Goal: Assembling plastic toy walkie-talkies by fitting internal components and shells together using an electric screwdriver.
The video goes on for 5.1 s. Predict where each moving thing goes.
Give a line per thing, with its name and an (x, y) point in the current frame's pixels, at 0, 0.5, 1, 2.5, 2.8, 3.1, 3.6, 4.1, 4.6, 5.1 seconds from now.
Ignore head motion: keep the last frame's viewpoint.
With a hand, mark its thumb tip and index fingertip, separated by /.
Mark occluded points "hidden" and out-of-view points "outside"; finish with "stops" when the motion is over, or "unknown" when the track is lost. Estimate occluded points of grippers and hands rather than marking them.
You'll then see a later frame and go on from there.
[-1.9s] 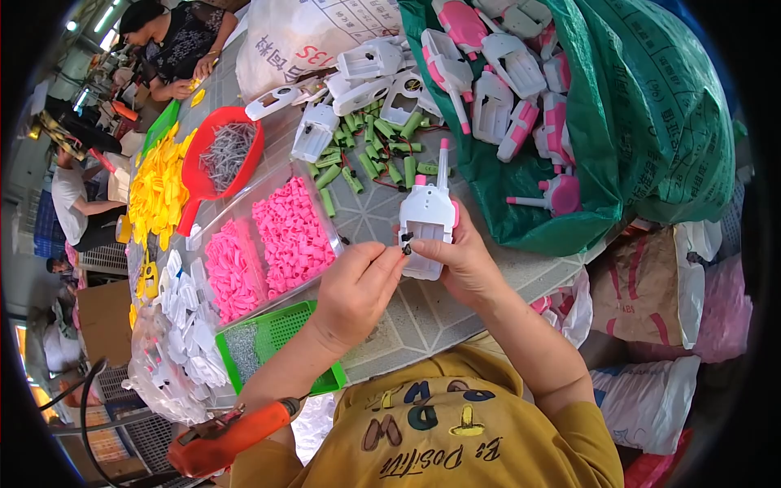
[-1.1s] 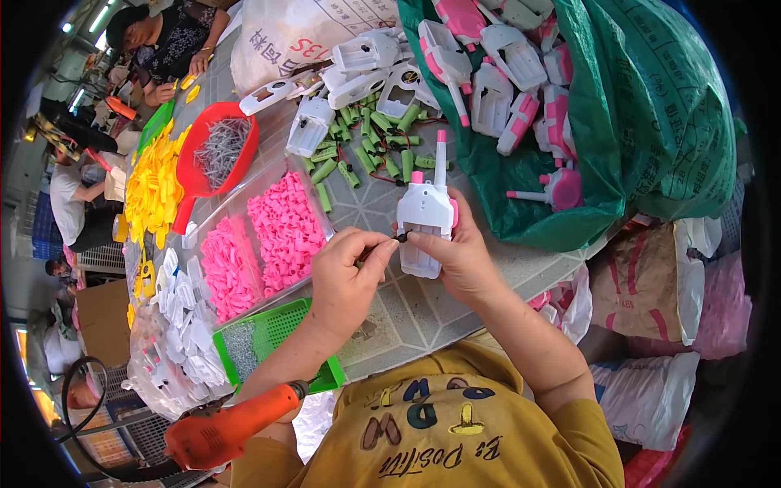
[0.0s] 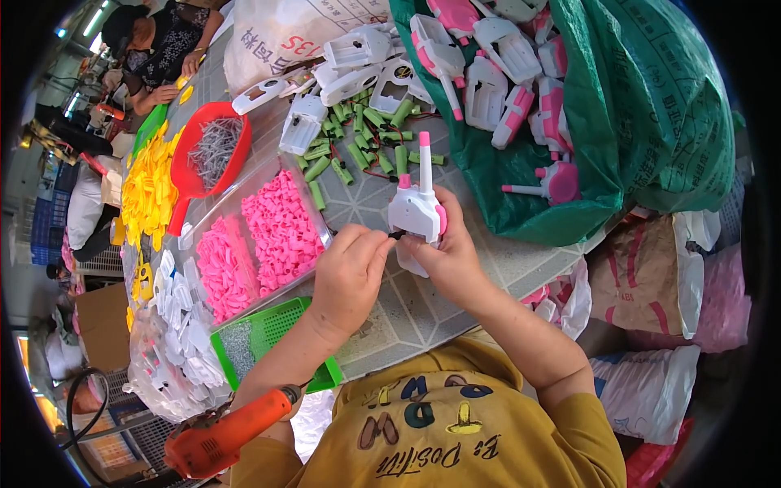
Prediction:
white and pink toy walkie-talkie: (417, 220) (426, 210) (431, 213) (417, 221) (416, 222) (415, 223) (420, 214) (400, 240) (400, 251) (399, 252)
left hand: (387, 243)/(382, 237) (392, 260)/(395, 244) (398, 276)/(404, 258) (385, 251)/(385, 238) (383, 253)/(384, 237) (385, 256)/(393, 238) (394, 261)/(396, 245) (363, 238)/(362, 214) (361, 246)/(363, 224) (369, 242)/(362, 236)
right hand: (401, 240)/(419, 184) (434, 232)/(422, 182) (428, 236)/(422, 182) (408, 234)/(421, 186) (404, 238)/(418, 182) (400, 240)/(417, 181) (409, 249)/(422, 181) (404, 264)/(397, 205) (402, 267)/(389, 220) (402, 269)/(389, 219)

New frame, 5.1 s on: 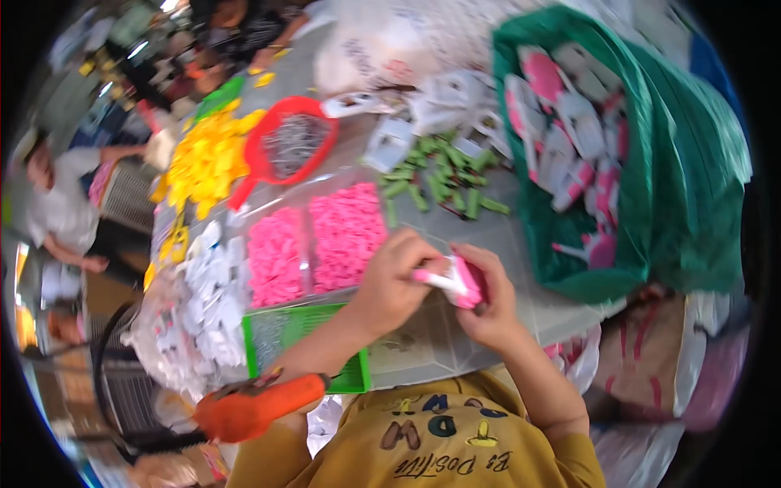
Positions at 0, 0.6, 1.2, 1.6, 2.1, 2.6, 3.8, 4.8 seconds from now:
white and pink toy walkie-talkie: (461, 281) (480, 251) (467, 279) (466, 286) (458, 292) (448, 294) (448, 293) (462, 302)
green battery with wire connector: (426, 290) (424, 292) hidden hidden hidden hidden hidden (417, 307)
left hand: (441, 266)/(435, 260) (446, 310)/(442, 256) (443, 303)/(443, 297) (439, 300)/(437, 296) (438, 300)/(436, 295) (418, 302)/(420, 296) (430, 321)/(429, 307) (441, 310)/(435, 287)
right hand: (456, 296)/(459, 250) (493, 270)/(469, 226) (470, 287)/(470, 259) (477, 285)/(486, 257) (480, 300)/(485, 277) (458, 319)/(460, 296) (446, 318)/(458, 293) (461, 326)/(477, 304)

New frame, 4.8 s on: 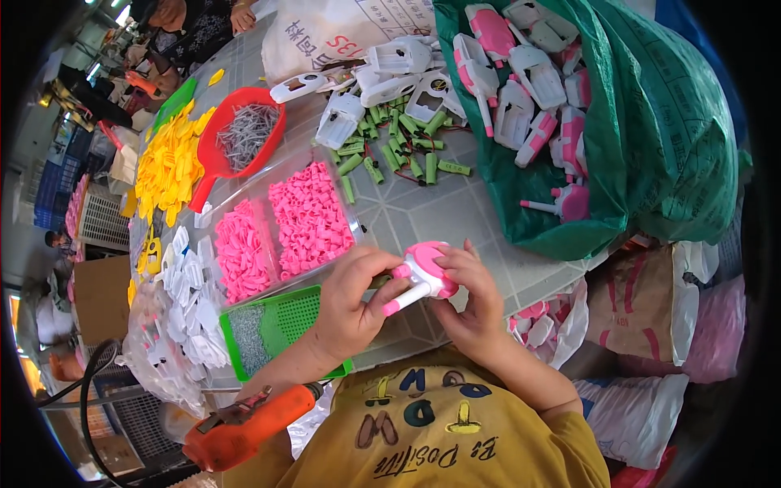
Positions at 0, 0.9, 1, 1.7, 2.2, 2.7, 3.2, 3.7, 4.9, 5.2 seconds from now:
white and pink toy walkie-talkie: (427, 271) (460, 239) (464, 236) (438, 236) (429, 241) (427, 250) (432, 222) (422, 221) (413, 237) (419, 236)
green battery with wire connector: (378, 282) (416, 275) (416, 275) (419, 266) (432, 274) (434, 278) (439, 246) (433, 249) stops
left hand: (405, 282)/(395, 259) (405, 284)/(413, 261) (406, 286)/(415, 263) (423, 279)/(420, 255) (432, 269)/(428, 250) (421, 272)/(399, 230) (410, 262)/(383, 217) (410, 265)/(388, 212) (193, 237)/(188, 231) (215, 243)/(198, 236)
right hand: (432, 296)/(443, 271) (459, 250)/(473, 221) (465, 241)/(475, 217) (435, 258)/(443, 212) (446, 247)/(427, 218) (447, 262)/(428, 220) (431, 251)/(428, 197) (417, 275)/(420, 198) (419, 257)/(406, 201) (431, 256)/(414, 202)

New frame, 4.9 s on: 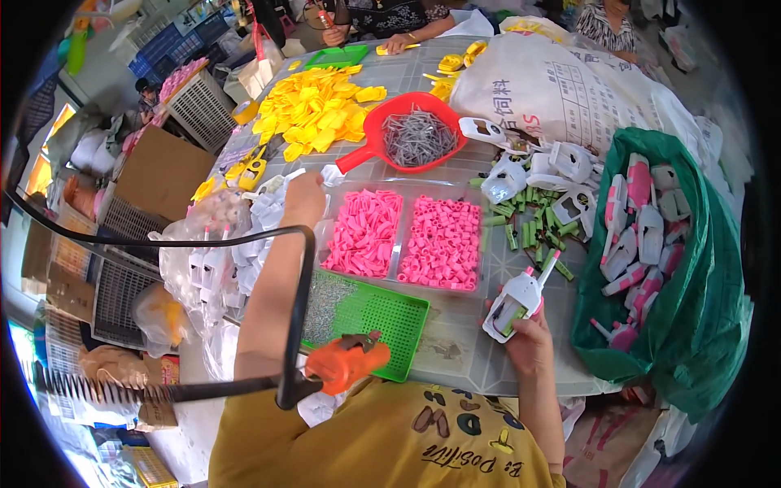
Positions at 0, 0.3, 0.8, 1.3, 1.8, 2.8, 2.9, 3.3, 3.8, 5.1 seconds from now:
white and pink toy walkie-talkie: (515, 304) (517, 305) (515, 287) (524, 290) (526, 290) (530, 293) (531, 293) (508, 298) (491, 327) (465, 330)
green battery with wire connector: (515, 320) (518, 319) (504, 305) hidden hidden hidden hidden hidden hidden hidden
white plastic battery cover: hidden hidden (482, 271) (511, 295) (509, 293) (514, 298) (511, 294) (492, 295) (476, 317) (452, 322)
orange electric screwdriver: (345, 362) (345, 362) (345, 362) (345, 362) (345, 362) (345, 362) (345, 362) (345, 362) (345, 362) (322, 286)
left hand: (317, 187)/(314, 179) (326, 203)/(311, 186) (469, 292)/(467, 240) (498, 318)/(498, 281) (498, 318)/(496, 280) (500, 321)/(503, 288) (500, 311)/(498, 276) (475, 283)/(476, 284) (356, 355)/(402, 338) (367, 287)/(357, 273)
right hand: (515, 321)/(521, 275) (521, 324)/(525, 278) (505, 308)/(526, 263) (557, 294)/(533, 266) (554, 298)/(539, 268) (519, 301)/(539, 275) (522, 301)/(543, 273) (508, 336)/(545, 318) (475, 342)/(483, 311) (452, 343)/(454, 320)

